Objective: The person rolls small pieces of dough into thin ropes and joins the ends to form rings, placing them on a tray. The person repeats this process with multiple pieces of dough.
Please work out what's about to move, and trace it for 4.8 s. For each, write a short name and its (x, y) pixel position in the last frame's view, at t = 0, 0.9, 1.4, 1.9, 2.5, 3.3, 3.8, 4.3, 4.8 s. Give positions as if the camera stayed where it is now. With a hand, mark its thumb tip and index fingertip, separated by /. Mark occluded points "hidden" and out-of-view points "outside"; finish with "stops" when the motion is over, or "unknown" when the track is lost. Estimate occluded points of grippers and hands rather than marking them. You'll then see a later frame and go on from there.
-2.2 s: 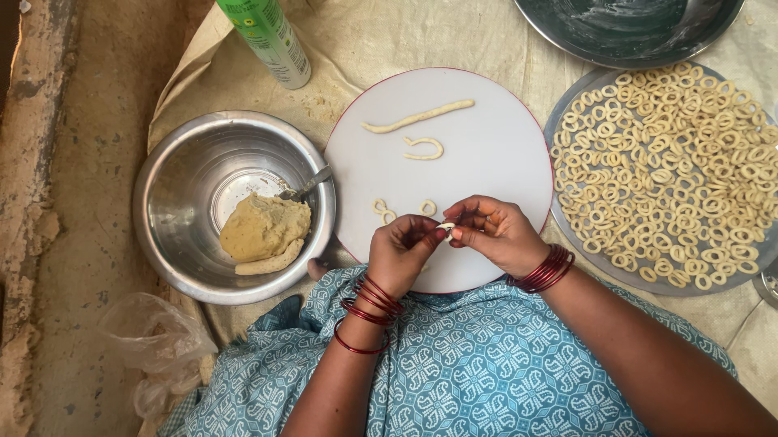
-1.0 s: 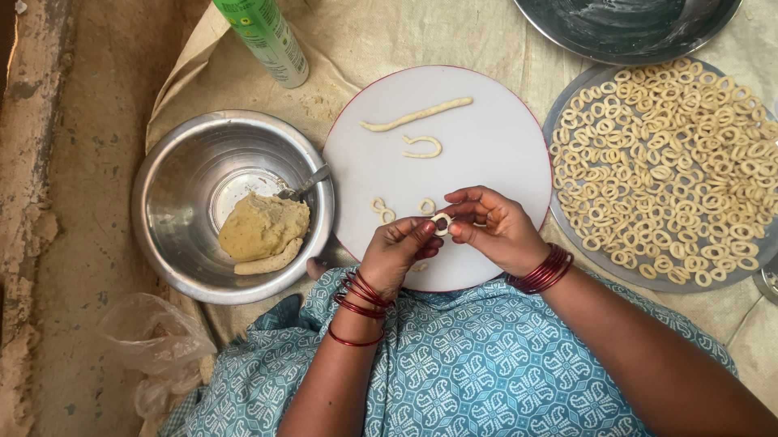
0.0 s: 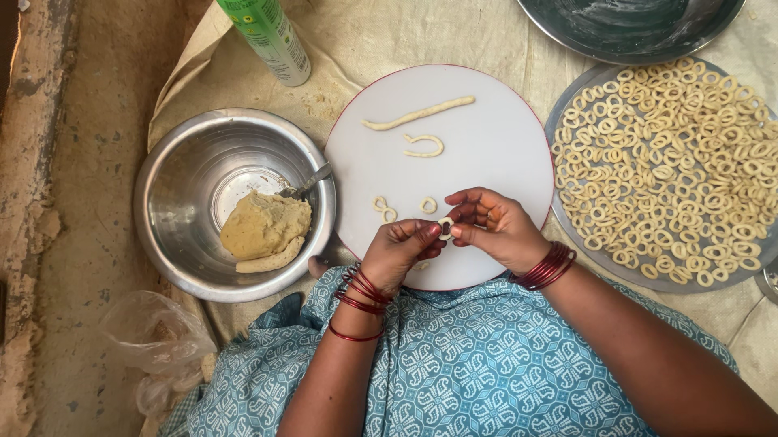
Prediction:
small dough ring: (445, 228) (454, 209) stops
short thin dough rope: (433, 146) (433, 146) (433, 146) (448, 145) (473, 242) (470, 212) (504, 201) stops
left hand: (434, 227)/(443, 232) (428, 266)/(419, 256) (425, 208)/(431, 206) (418, 189)/(426, 194) (456, 237)/(459, 231) (417, 225)/(424, 233) (411, 217)/(422, 218) (417, 219)/(424, 208) (434, 230)/(434, 222)
right hand: (457, 231)/(450, 204) (466, 203)/(464, 190) (446, 155)/(438, 139) (451, 129)/(452, 122) (467, 223)/(461, 218) (464, 218)/(461, 210) (446, 231)/(438, 216) (439, 242)/(436, 229) (455, 224)/(447, 209)

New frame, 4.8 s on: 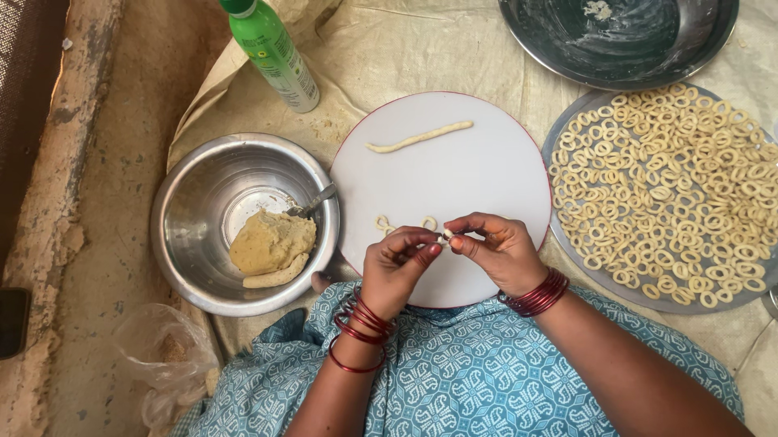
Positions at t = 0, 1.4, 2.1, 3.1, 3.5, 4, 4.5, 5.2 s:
short thin dough rope: (493, 220) (493, 220) (493, 220) (493, 220) (479, 221) (444, 233) (433, 232) (425, 231)
small dough piece: (445, 238) (446, 238) (441, 241) (443, 259) stops
left hand: (436, 249)/(437, 241) (434, 247)/(441, 239) (435, 249)/(438, 248) (384, 223)/(385, 215) (384, 219)/(398, 213) (429, 244)/(430, 223) (415, 229)/(418, 223) (382, 219)/(413, 214)
right hand: (457, 244)/(449, 229) (460, 237)/(458, 203) (462, 233)/(456, 205) (486, 222)/(480, 209) (496, 220)/(493, 208) (465, 232)/(455, 230) (457, 245)/(447, 235) (454, 248)/(448, 234)

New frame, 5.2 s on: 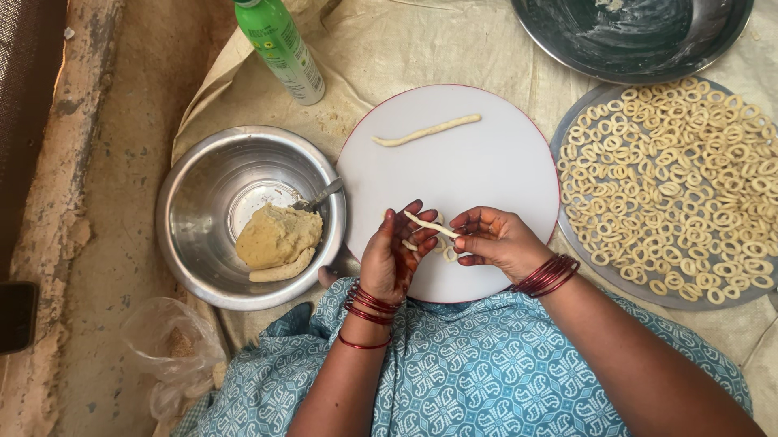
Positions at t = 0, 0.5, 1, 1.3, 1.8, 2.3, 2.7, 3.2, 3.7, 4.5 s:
short thin dough rope: (434, 226) (434, 225) (444, 230) (452, 231) (486, 211) (495, 209) (503, 207) (517, 204) stops
small dough piece: hidden hidden hidden hidden (423, 229) (415, 246) (420, 264) hidden hidden (476, 346)
left hand: (387, 213)/(418, 208) (426, 233)/(420, 205) (435, 236)/(429, 213) (435, 234)/(432, 223) (412, 227)/(423, 222) (412, 225)/(417, 209) (413, 250)/(442, 208) (367, 262)/(468, 210) (390, 280)/(499, 239) (401, 255)/(494, 204)
right hand: (459, 242)/(453, 228) (461, 234)/(450, 230) (454, 239)/(449, 232) (453, 245)/(449, 227) (466, 219)/(463, 212) (505, 198)/(498, 191) (491, 208)/(484, 172) (451, 388)/(451, 294) outside/(465, 338) (472, 436)/(489, 339)

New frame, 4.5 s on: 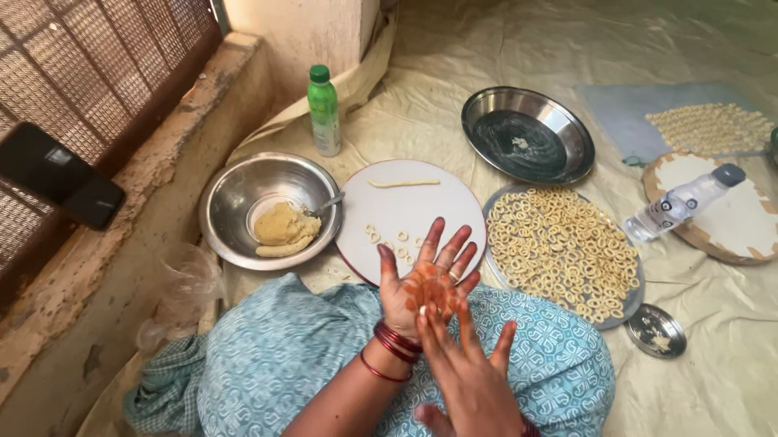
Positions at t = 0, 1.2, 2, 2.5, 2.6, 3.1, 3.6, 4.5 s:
small dough piece: (423, 311) hidden hidden hidden hidden hidden hidden (409, 215)
left hand: (379, 245)/(445, 219) (376, 251)/(426, 230) (364, 256)/(399, 228) (362, 255)/(419, 237) (359, 255)/(404, 230) (359, 254)/(403, 229) (349, 256)/(388, 224) (403, 228)/(404, 215)
right hand: (411, 375)/(433, 293) (396, 261)/(400, 217) (383, 259)/(385, 214) (382, 251)/(391, 206) (370, 267)/(362, 225) (372, 259)/(364, 219) (355, 267)/(346, 227) (430, 210)/(424, 201)

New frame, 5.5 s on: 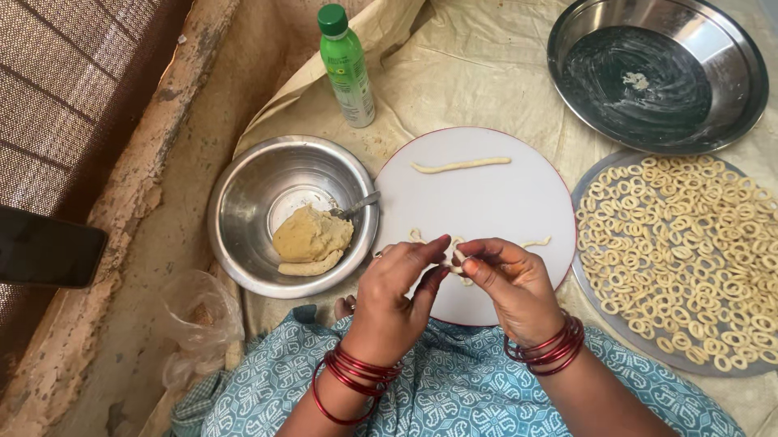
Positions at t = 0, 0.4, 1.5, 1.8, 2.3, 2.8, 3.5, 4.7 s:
short thin dough rope: (536, 243) (536, 243) (536, 243) (536, 243) (536, 243) (536, 243) (487, 231) hidden
small dough piece: (453, 260) (451, 264) (446, 259) (448, 261) (461, 239) (464, 250) (464, 250) hidden
left hand: (440, 273)/(447, 241) (437, 277)/(449, 249) (433, 263)/(443, 259) (438, 267)/(442, 264) (414, 243)/(423, 232) (393, 221)/(409, 218) (402, 216)/(434, 222) (414, 244)/(490, 228)
right hand: (473, 266)/(465, 250) (461, 272)/(457, 252) (462, 266)/(455, 253) (461, 265)/(454, 244) (476, 241)/(475, 217) (490, 231)/(484, 216) (495, 227)/(491, 210) (456, 251)/(471, 188)

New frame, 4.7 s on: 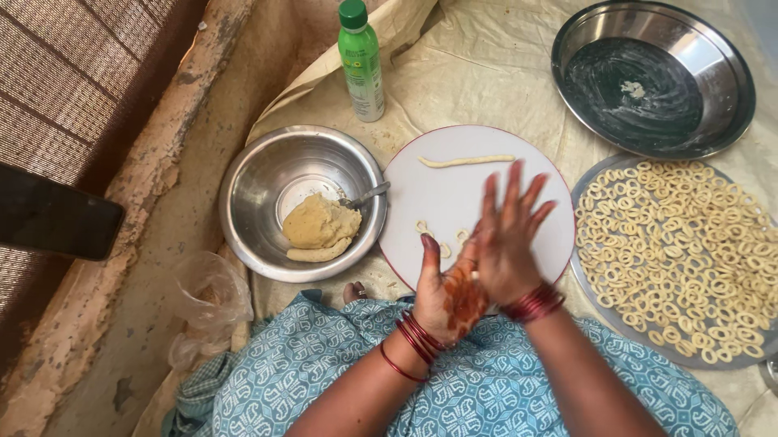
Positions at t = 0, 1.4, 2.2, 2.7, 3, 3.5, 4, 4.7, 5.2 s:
short thin dough rope: hidden hidden hidden (460, 266) (457, 264) hidden hidden hidden (444, 241)
left hand: (420, 235)/(492, 223) (401, 227)/(456, 206) (410, 226)/(474, 221) (403, 228)/(461, 215) (401, 229)/(460, 213) (400, 223)/(457, 211) (400, 228)/(458, 217) (398, 226)/(455, 210) (384, 213)/(446, 207)
right hand: (462, 241)/(478, 182) (451, 272)/(457, 212) (438, 243)/(464, 191) (457, 228)/(475, 188) (453, 226)/(475, 189) (452, 224)/(478, 185) (446, 228)/(479, 183) (428, 243)/(435, 199) (444, 256)/(444, 240)

